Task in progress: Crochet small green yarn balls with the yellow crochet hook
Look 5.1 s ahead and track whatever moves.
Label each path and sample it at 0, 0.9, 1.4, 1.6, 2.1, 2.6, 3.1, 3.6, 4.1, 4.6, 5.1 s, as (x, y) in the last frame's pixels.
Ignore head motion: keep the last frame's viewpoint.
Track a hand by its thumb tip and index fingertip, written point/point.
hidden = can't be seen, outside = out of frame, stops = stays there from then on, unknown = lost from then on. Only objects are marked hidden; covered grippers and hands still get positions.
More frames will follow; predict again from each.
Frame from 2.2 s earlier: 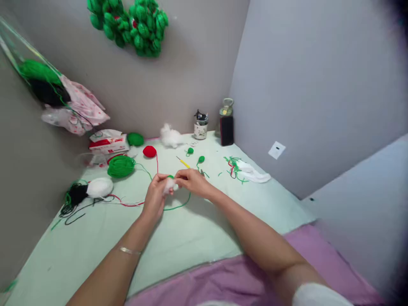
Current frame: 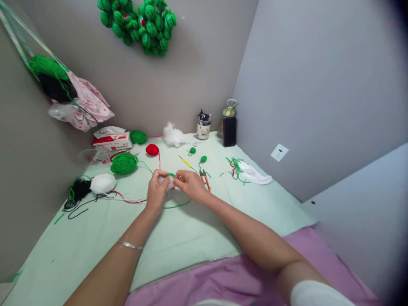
right hand: (175, 182)/(176, 187) (176, 178)/(178, 182) (174, 184)/(172, 190) (174, 179)/(177, 182) (176, 184)/(178, 184) (179, 176)/(182, 182) (173, 178)/(175, 186) (177, 173)/(180, 180) (176, 178)/(180, 184) stops

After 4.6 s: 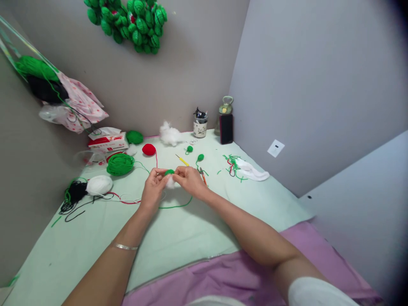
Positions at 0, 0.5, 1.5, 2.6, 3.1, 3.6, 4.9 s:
left hand: (173, 173)/(167, 172) (167, 171)/(168, 169) (172, 174)/(165, 173) (164, 170)/(163, 166) (170, 173)/(165, 171) (163, 170)/(163, 167) (164, 170)/(164, 167)
right hand: (174, 176)/(176, 181) (172, 178)/(174, 183) (173, 175)/(175, 182) (168, 178)/(170, 185) (171, 174)/(173, 182) (166, 176)/(170, 185) (168, 181)/(169, 187)

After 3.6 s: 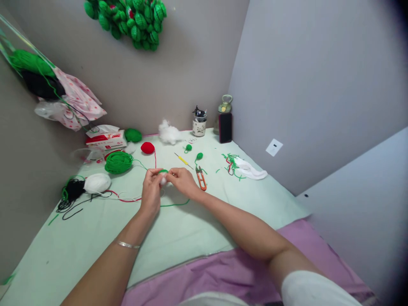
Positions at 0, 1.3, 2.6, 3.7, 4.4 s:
right hand: (165, 174)/(169, 182) (167, 179)/(169, 184) (162, 181)/(164, 189) (163, 182)/(161, 186) (167, 174)/(171, 182)

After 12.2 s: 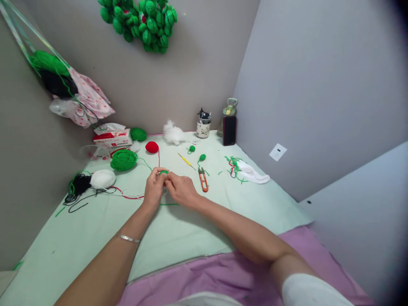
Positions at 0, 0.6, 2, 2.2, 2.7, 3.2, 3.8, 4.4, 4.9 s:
small green crochet piece: (163, 173) (156, 164) (166, 171) (167, 171) (169, 171) (171, 173) (169, 174) (166, 171) (172, 174)
yellow crochet hook: hidden (182, 158) (184, 188) (186, 188) (185, 189) (190, 194) (183, 194) (186, 193) (186, 187)
left hand: (167, 170)/(166, 165) (161, 164)/(160, 162) (170, 172)/(167, 170) (171, 173)/(168, 170) (171, 170)/(170, 171) (174, 172)/(174, 169) (172, 171)/(171, 166) (169, 170)/(168, 166) (176, 173)/(176, 171)
right hand: (167, 181)/(163, 182) (180, 161)/(183, 155) (173, 180)/(172, 179) (174, 179)/(173, 178) (172, 178)/(173, 177) (174, 178)/(175, 182) (170, 181)/(171, 186) (169, 183)/(170, 191) (176, 183)/(175, 188)

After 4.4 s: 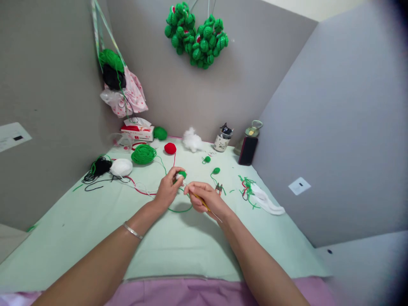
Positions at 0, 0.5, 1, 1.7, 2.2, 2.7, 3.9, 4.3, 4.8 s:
small green crochet piece: (182, 174) (186, 179) (189, 179) (188, 180) (179, 172) (189, 179) (185, 177) (187, 178) (189, 181)
yellow crochet hook: (203, 203) (200, 196) (208, 200) (202, 208) (197, 215) (198, 186) (203, 199) (203, 199) hidden
left hand: (185, 175)/(185, 170) (191, 179)/(190, 177) (192, 180)/(192, 176) (191, 179)/(191, 174) (183, 173)/(178, 170) (192, 179)/(187, 179) (187, 176)/(187, 172) (189, 179)/(189, 175) (190, 179)/(190, 173)
right hand: (188, 188)/(185, 196) (190, 189)/(189, 194) (194, 186)/(193, 192) (188, 190)/(190, 195) (181, 197)/(180, 205) (188, 185)/(193, 186) (191, 184)/(186, 190) (192, 183)/(187, 190) (186, 190)/(189, 196)

